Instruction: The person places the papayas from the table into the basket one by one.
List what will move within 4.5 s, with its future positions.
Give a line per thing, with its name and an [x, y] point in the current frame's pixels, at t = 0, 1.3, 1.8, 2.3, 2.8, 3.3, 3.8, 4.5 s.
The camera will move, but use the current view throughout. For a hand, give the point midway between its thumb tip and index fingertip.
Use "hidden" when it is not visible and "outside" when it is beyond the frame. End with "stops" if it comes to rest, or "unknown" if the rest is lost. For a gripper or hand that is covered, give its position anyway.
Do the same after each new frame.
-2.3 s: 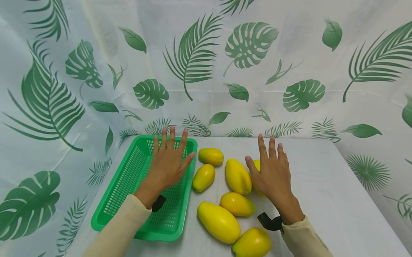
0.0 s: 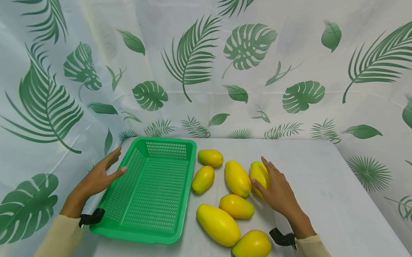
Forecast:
large yellow papaya: [259, 178] [259, 178] [259, 178] [259, 178] [260, 176] [258, 171] [251, 168] [236, 165]
left hand: [131, 157] [125, 172] [127, 174] [129, 174] [128, 175] [130, 176] stops
right hand: [263, 168] [263, 173] [262, 174] [263, 173] [264, 170] [262, 167] [255, 163] [241, 160]

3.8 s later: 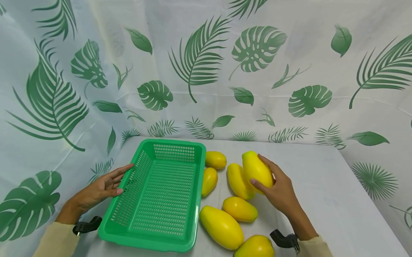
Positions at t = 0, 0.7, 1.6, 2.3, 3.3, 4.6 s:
large yellow papaya: [257, 171] [243, 168] [223, 169] [208, 178] [194, 185] [177, 199]
right hand: [261, 166] [247, 163] [227, 166] [212, 175] [196, 184] [179, 198]

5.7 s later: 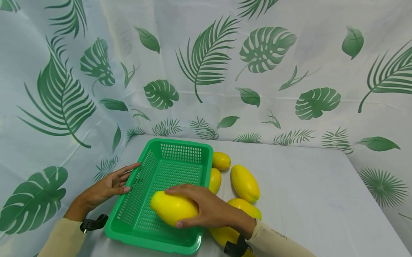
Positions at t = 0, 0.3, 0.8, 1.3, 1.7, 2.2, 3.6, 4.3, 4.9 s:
large yellow papaya: [174, 208] [151, 201] stops
right hand: [178, 205] [180, 203] [192, 193] [206, 180] [215, 172] [227, 166] [240, 168] [242, 172] [244, 173]

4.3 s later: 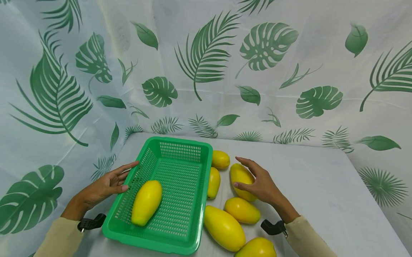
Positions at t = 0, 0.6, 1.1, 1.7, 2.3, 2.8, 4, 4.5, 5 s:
large yellow papaya: [243, 182] [244, 181] [243, 179] [243, 179] [243, 176] [241, 173] [230, 171] [220, 172] [212, 174]
right hand: [241, 171] [243, 172] [244, 174] [245, 173] [245, 169] [243, 167] [233, 167] [223, 168] [215, 170]

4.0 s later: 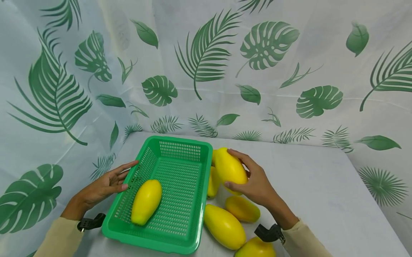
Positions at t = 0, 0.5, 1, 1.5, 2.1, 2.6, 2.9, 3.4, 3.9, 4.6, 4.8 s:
large yellow papaya: [230, 171] [221, 172] [213, 173] [203, 178] [194, 184] [187, 187] [185, 188] [182, 190] [180, 192] [175, 209] [175, 209]
right hand: [233, 166] [223, 167] [215, 170] [204, 175] [195, 181] [189, 183] [185, 184] [183, 186] [180, 188] stops

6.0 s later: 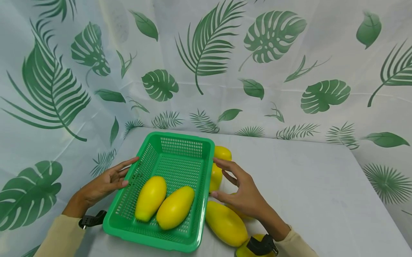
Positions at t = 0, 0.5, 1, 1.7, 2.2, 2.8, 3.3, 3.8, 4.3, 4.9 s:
small orange-yellow papaya: [245, 207] [245, 207] [245, 207] [245, 207] [245, 207] [240, 204] [241, 201] [240, 197] [232, 191] [218, 187]
right hand: [220, 176] [229, 179] [237, 185] [241, 189] [242, 194] [241, 201] [242, 198] [240, 194] [232, 190] [219, 188]

